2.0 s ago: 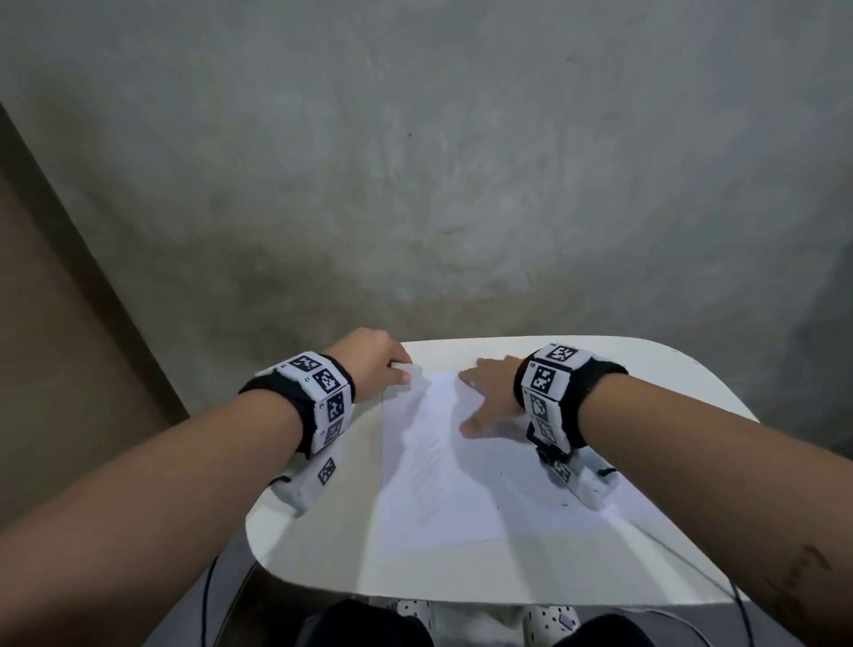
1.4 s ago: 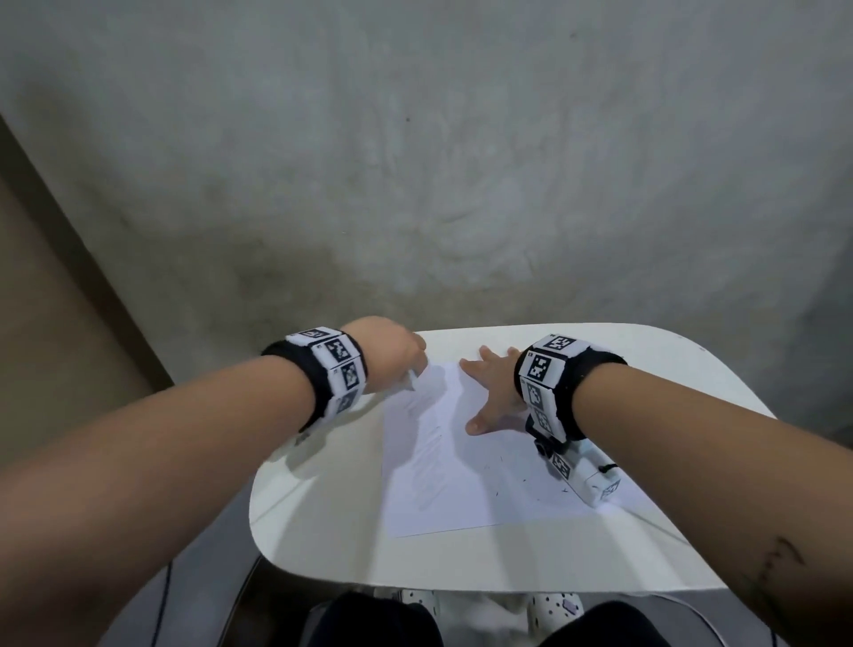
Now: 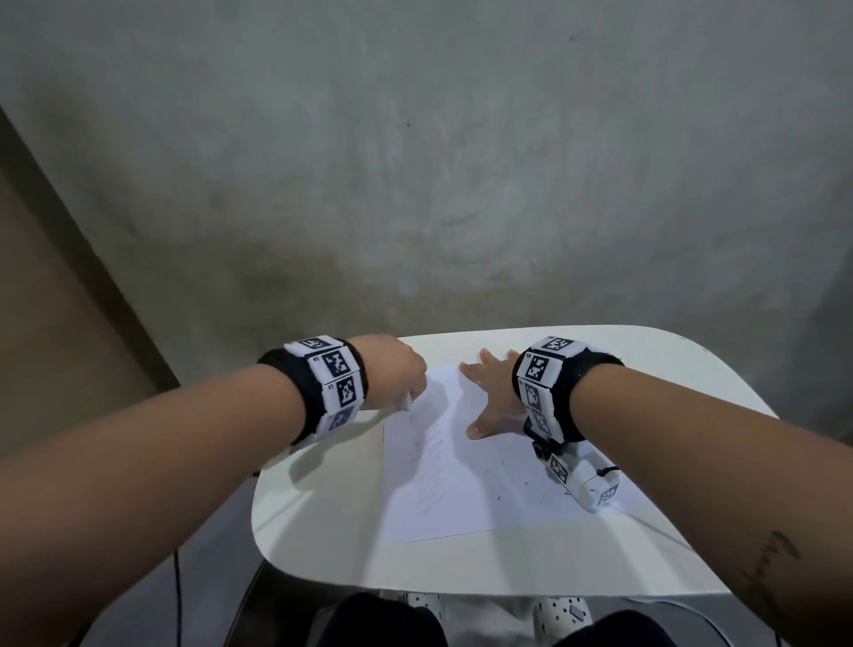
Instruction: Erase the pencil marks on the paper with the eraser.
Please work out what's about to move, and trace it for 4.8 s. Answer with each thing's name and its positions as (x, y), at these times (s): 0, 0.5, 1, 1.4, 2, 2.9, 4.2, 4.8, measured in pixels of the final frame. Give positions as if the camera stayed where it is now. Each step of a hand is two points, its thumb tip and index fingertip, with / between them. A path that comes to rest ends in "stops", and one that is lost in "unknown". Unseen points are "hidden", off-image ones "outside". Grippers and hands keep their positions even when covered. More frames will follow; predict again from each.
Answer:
white eraser: (407, 400) (417, 392) (432, 388) (435, 390) (409, 412) (431, 391) (442, 398) (419, 420)
left hand: (401, 390)/(405, 394) (414, 384)/(416, 385) (430, 379)/(427, 379) (434, 384)/(437, 384) (404, 408)/(412, 412) (424, 393)/(434, 397) (434, 393)/(444, 396) (410, 417)/(424, 419)

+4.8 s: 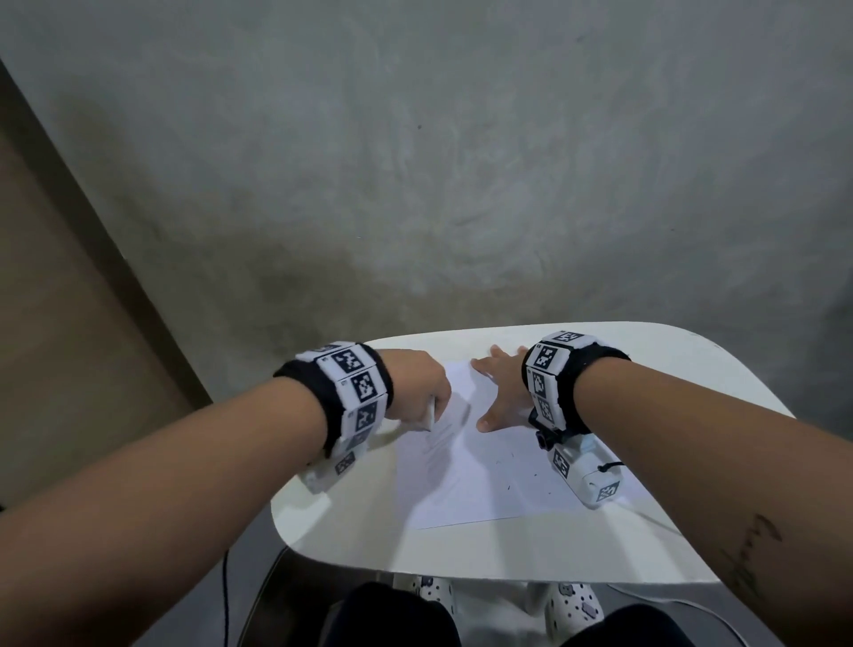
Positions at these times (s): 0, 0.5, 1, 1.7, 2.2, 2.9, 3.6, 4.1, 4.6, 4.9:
white eraser: (431, 414) (445, 398) (433, 413) (438, 399) (422, 425) (442, 425) (444, 424) (424, 444) (437, 443) (426, 455)
left hand: (422, 411)/(435, 413) (435, 399)/(446, 403) (424, 417)/(434, 421) (430, 403)/(442, 401) (414, 428)/(424, 431) (430, 433)/(441, 431) (442, 429)/(449, 427) (419, 451)/(429, 451) (435, 446)/(444, 447) (421, 458)/(431, 459)

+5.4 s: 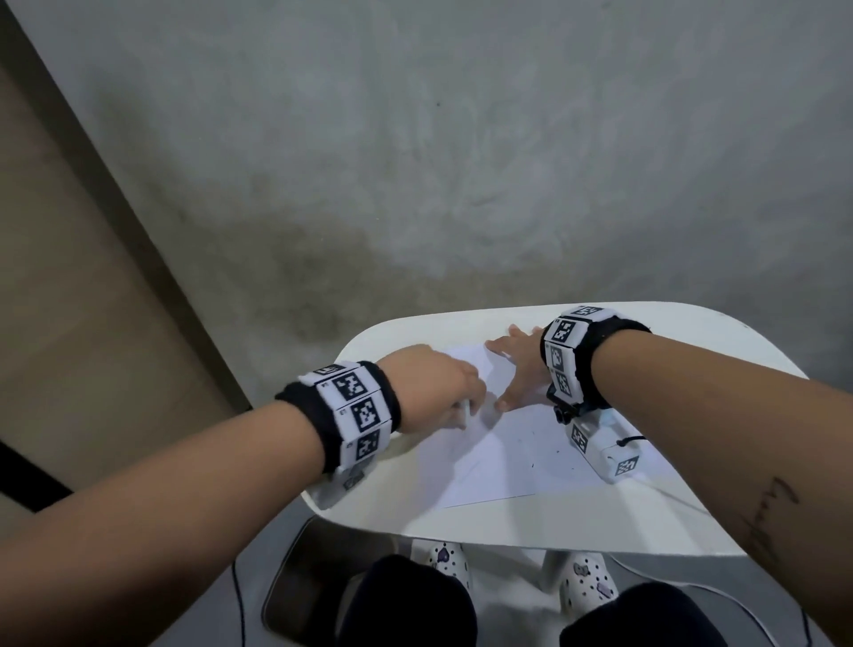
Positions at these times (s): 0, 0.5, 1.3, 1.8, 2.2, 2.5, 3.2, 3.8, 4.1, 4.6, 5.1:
white eraser: (464, 412) (472, 418) (462, 432) (453, 442) (462, 432) (482, 426) (473, 434) (449, 473) (472, 454) (460, 473) (473, 462)
left hand: (462, 419)/(470, 417) (474, 418)/(488, 419) (463, 433)/(475, 436) (451, 443)/(459, 445) (462, 433)/(467, 435) (483, 427)/(498, 424) (472, 440)/(481, 443) (446, 477)/(454, 478) (471, 458)/(483, 458) (457, 478)/(465, 479) (473, 463)/(485, 462)

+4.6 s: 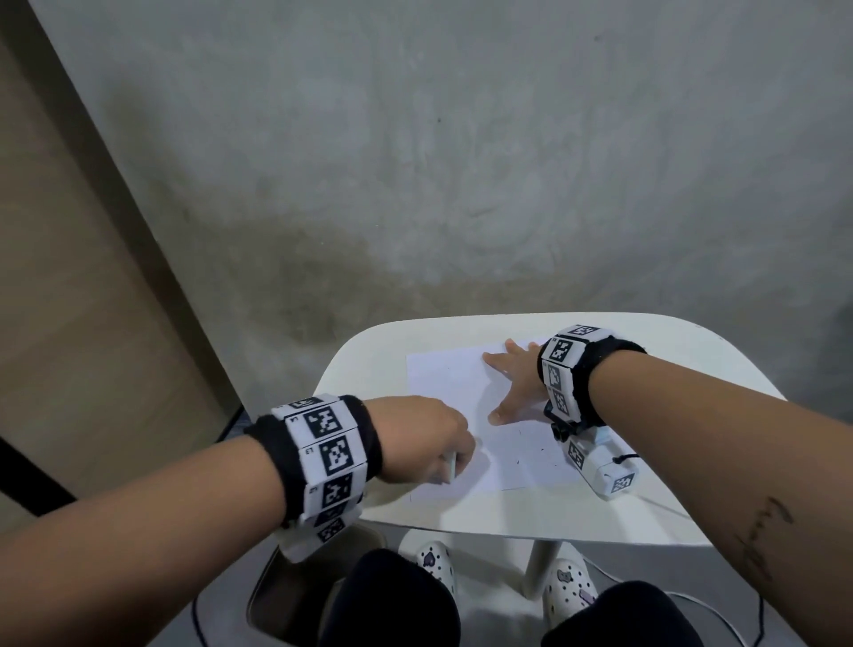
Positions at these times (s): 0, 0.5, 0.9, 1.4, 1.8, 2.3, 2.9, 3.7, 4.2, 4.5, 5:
white eraser: (449, 466) (462, 456) (454, 445) (461, 406) (458, 388) (457, 379) (438, 374) (403, 373) (418, 376) (420, 389) (408, 350)
left hand: (446, 470)/(454, 472) (462, 456)/(473, 456) (456, 449)/(466, 447) (457, 413)/(466, 412) (449, 394)/(462, 399) (449, 384)/(461, 388) (431, 373)/(441, 383) (395, 370)/(404, 380) (411, 368)/(422, 380) (413, 391)/(420, 399) (403, 351)/(414, 360)

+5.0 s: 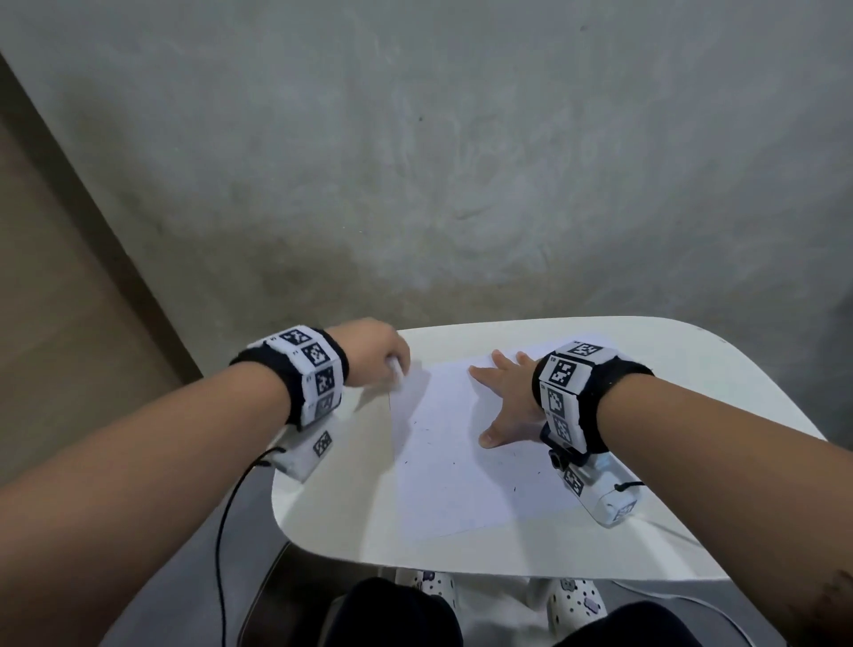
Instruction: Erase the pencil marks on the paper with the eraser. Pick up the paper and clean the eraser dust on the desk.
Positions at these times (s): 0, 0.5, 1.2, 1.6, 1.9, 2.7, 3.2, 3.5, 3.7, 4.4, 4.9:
white eraser: (395, 368) (375, 349) (373, 351) stops
white sheet of paper: (505, 435) (505, 435) (511, 434) (532, 390) (549, 355) (553, 316) (547, 322) (544, 322) (559, 276) (607, 273) (589, 277)
dark eraser dust: (486, 460) (486, 460) (486, 460) (539, 417) (583, 429) (572, 450) stops
left hand: (390, 368)/(402, 377) (373, 343)/(360, 344) (397, 374)/(393, 370) (399, 329)/(396, 330) (392, 280)/(387, 282) (390, 296)/(396, 293) (403, 321)/(406, 312) (404, 300)/(417, 300) (419, 278)/(433, 266) (437, 247)/(459, 239) (443, 256)/(465, 260)
right hand: (480, 442)/(472, 363) (479, 443)/(470, 364) (481, 437)/(476, 358) (637, 351)/(659, 323) (673, 332)/(677, 322) (689, 329)/(677, 317) (681, 344)/(674, 342) (673, 342)/(664, 340) (678, 317)/(678, 331) (502, 413)/(466, 342) (488, 416)/(454, 348)

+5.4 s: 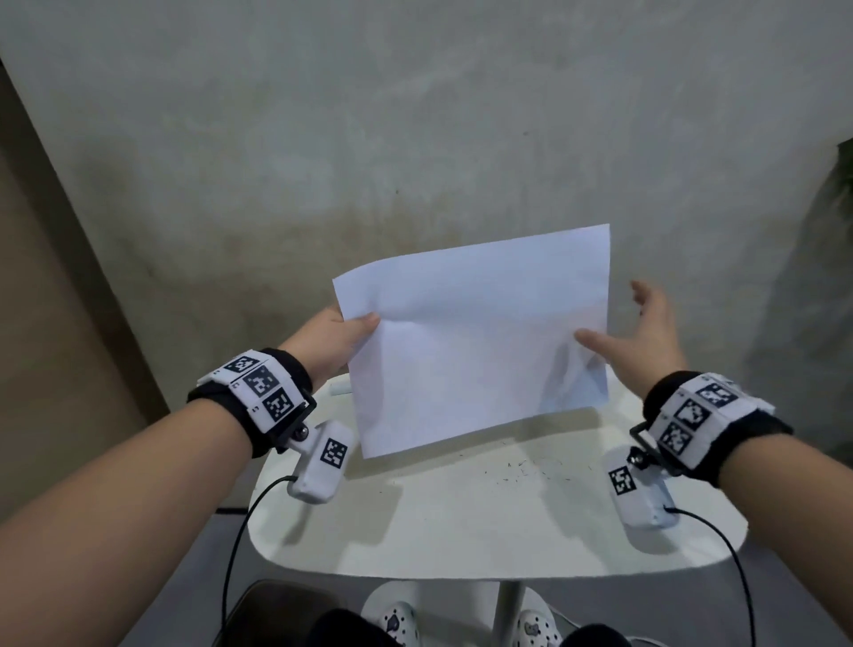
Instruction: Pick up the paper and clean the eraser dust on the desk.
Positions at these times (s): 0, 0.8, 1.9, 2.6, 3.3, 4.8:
white sheet of paper: (480, 339) (593, 368) (563, 386) (580, 383) stops
dark eraser dust: (520, 471) (520, 471) (520, 471) (520, 471) (494, 470) (472, 484)
left hand: (379, 315)/(393, 312) (364, 465)/(328, 426) (402, 505)/(366, 436) (423, 500)/(384, 430) (432, 506)/(421, 435) (453, 518)/(459, 440)
right hand: (572, 334)/(621, 294) (648, 374)/(641, 368) (584, 433)/(592, 414) (584, 434)/(592, 416) (530, 459)/(527, 437) (495, 499)/(493, 455)

